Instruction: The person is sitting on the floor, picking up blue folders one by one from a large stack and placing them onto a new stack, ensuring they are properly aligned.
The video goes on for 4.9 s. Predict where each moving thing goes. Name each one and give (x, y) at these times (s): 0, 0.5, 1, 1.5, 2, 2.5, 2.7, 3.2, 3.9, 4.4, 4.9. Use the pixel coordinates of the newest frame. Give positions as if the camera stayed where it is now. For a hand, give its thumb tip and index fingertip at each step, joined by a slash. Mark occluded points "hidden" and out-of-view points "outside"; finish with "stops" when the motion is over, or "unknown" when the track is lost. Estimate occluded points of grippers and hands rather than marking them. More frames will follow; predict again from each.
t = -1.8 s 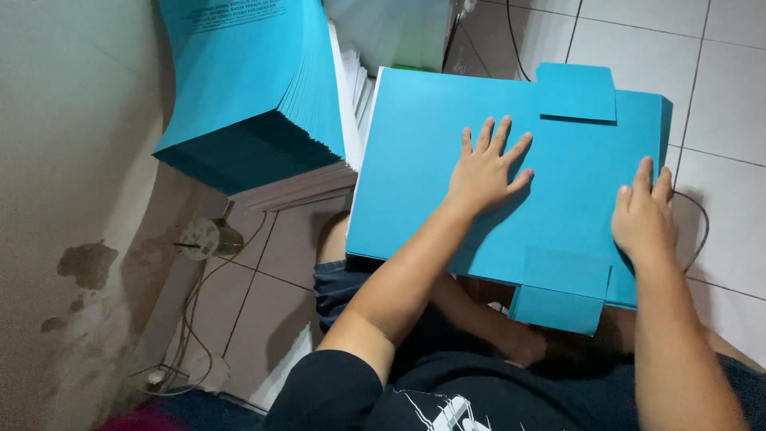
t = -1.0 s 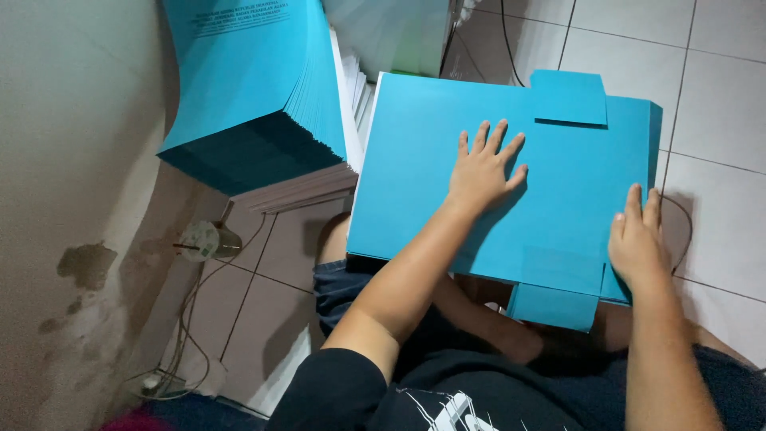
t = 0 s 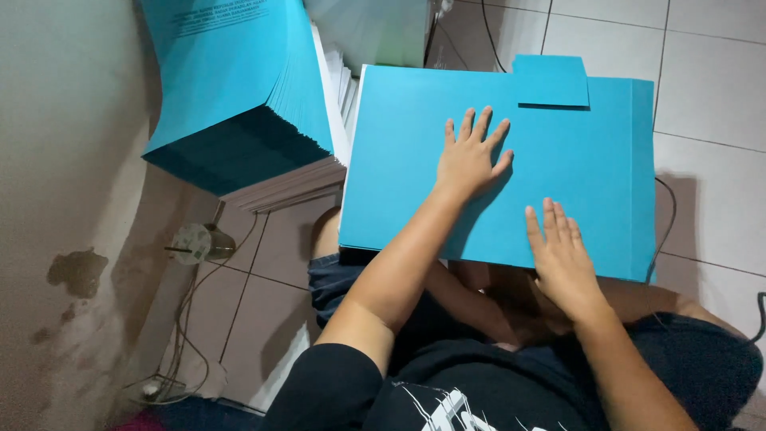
left hand: (510, 153)/(507, 123) (511, 153)/(507, 122) (512, 154)/(507, 120) (511, 154)/(507, 119) (508, 151)/(500, 116) (508, 150)/(494, 115) (509, 195)/(492, 162) (521, 158)/(498, 123) (508, 192)/(496, 157) (498, 207)/(492, 172) (499, 208)/(492, 173)
right hand: (540, 280)/(528, 211) (514, 180)/(545, 145) (525, 105)/(553, 74) (511, 90)/(523, 75) (555, 100)/(583, 75) (578, 165)/(626, 141) (577, 165)/(626, 142) (578, 165)/(629, 142) (579, 167)/(623, 145) (508, 231)/(532, 196) (522, 235)/(538, 203)

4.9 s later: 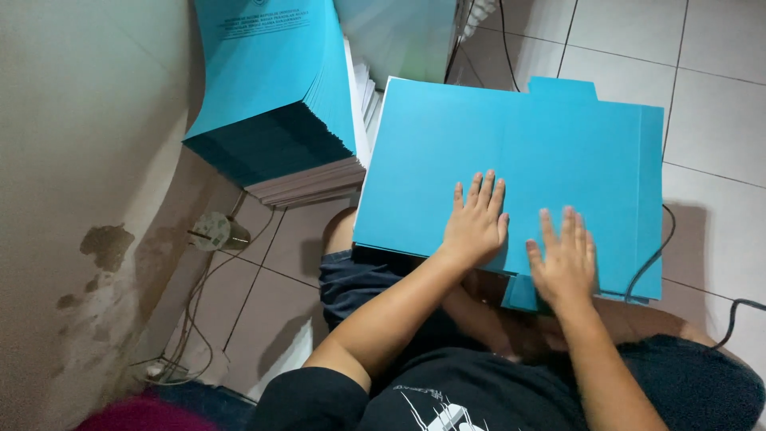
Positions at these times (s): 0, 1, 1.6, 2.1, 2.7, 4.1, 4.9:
blue paper folder: (260, 55) (260, 55) (260, 55) (260, 55) (260, 55) (257, 79) (287, 112)
left hand: (506, 216)/(502, 182) (509, 219)/(501, 180) (508, 217)/(501, 179) (535, 194)/(519, 162) (527, 145)/(518, 115) (194, 140)/(196, 123) (252, 205)/(247, 203)
right hand: (526, 243)/(544, 214) (581, 116)/(619, 99) (548, 121)/(578, 97) (563, 167)/(604, 145) (561, 167)/(603, 149) (291, 129)/(276, 104) (356, 100)/(350, 111)

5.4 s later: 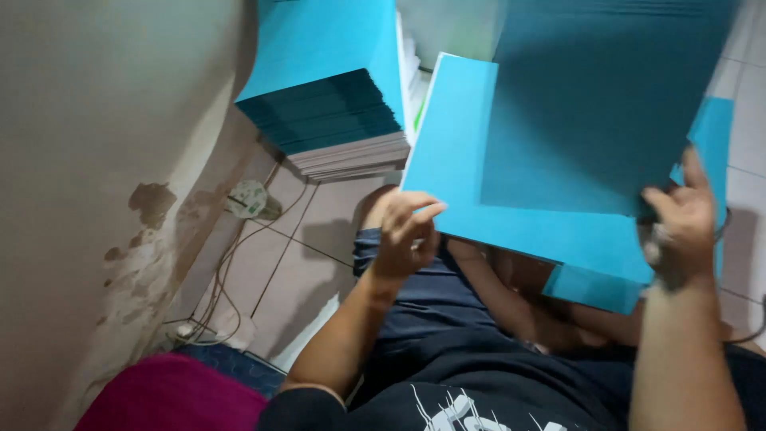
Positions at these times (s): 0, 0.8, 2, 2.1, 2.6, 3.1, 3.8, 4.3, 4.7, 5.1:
blue paper folder: (598, 102) (628, 166) (620, 173) (621, 172) (620, 174) (620, 177) (624, 177) (637, 169) (559, 168) (559, 167)
left hand: (430, 217)/(445, 209) (539, 187)/(546, 163) (543, 235)/(557, 169) (543, 234)/(557, 168) (542, 236)/(557, 171) (542, 237)/(555, 172) (543, 239)/(555, 173) (547, 212)/(553, 177) (493, 180)/(514, 152) (392, 192)/(388, 185)
right hand: (644, 187)/(687, 142) (687, 251)/(712, 217) (687, 260)/(706, 224) (686, 260)/(703, 225) (686, 264)/(700, 235) (675, 260)/(695, 244) (703, 259)/(706, 235) (654, 217)/(647, 198) (532, 217)/(542, 189) (529, 217)/(541, 185)

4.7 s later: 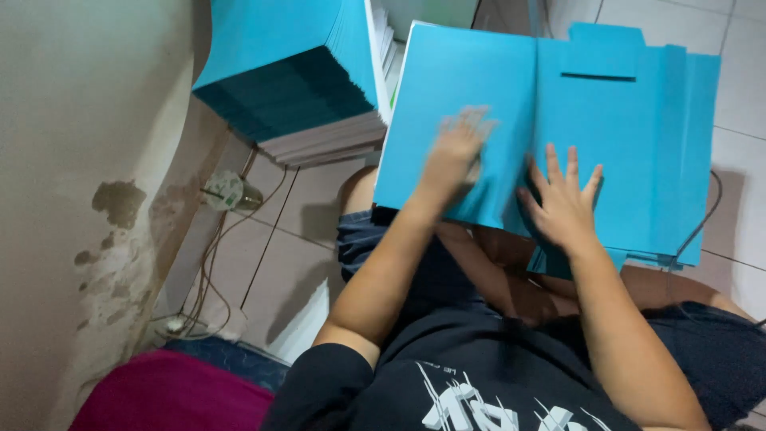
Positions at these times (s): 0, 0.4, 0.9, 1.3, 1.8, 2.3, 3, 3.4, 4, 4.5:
left hand: (475, 155)/(496, 124) (372, 174)/(367, 166) (394, 141)/(389, 163) (440, 150)/(421, 131) (433, 135)/(416, 125) (431, 146)/(413, 131) (547, 119)/(549, 93) (559, 130)/(555, 94) (574, 135)/(563, 91) (575, 134)/(565, 90)
right hand: (517, 192)/(527, 161) (513, 193)/(525, 157) (512, 193)/(525, 158) (489, 230)/(498, 177) (489, 228)/(498, 176) (490, 229)/(497, 177) (507, 197)/(506, 175) (610, 186)/(646, 165) (655, 175)/(675, 144) (696, 232)/(703, 201)

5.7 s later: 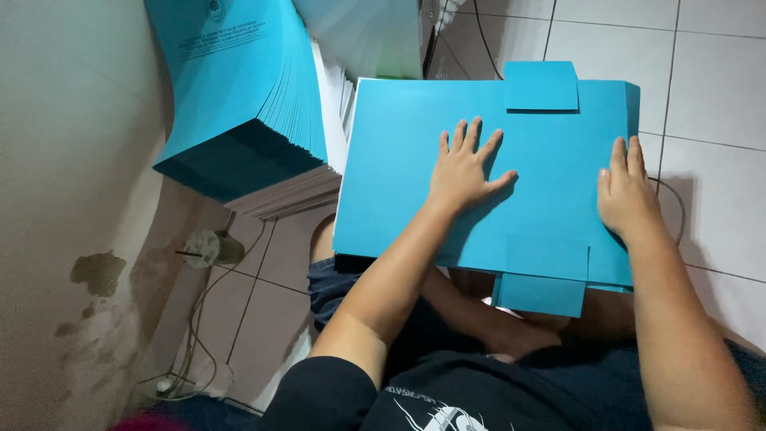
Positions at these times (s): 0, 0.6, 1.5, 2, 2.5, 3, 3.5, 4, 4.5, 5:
right hand: (604, 169)/(621, 139) (603, 94)/(614, 70) (595, 107)/(610, 84) (591, 157)/(613, 131) (571, 135)/(593, 105) (564, 235)/(552, 245) (498, 264)/(516, 234) (506, 232)/(548, 204) (517, 123)/(550, 109) (521, 92)/(537, 85)

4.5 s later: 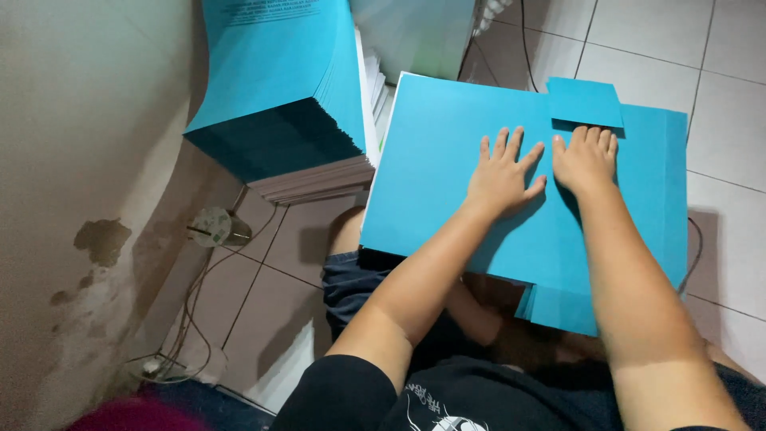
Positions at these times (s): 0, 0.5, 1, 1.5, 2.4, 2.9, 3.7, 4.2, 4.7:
left hand: (545, 181)/(542, 147) (542, 175)/(539, 142) (540, 174)/(535, 144) (530, 177)/(533, 170) (546, 130)/(534, 100) (520, 219)/(519, 183) (520, 219)/(518, 184) (522, 223)/(520, 186) (516, 218)/(513, 182)
right hand: (555, 136)/(586, 126) (560, 106)/(575, 102) (622, 124)/(662, 112) (611, 204)/(664, 190) (610, 207)/(660, 193) (612, 203)/(664, 188) (566, 256)/(587, 215) (548, 108)/(564, 92) (584, 159)/(626, 139)

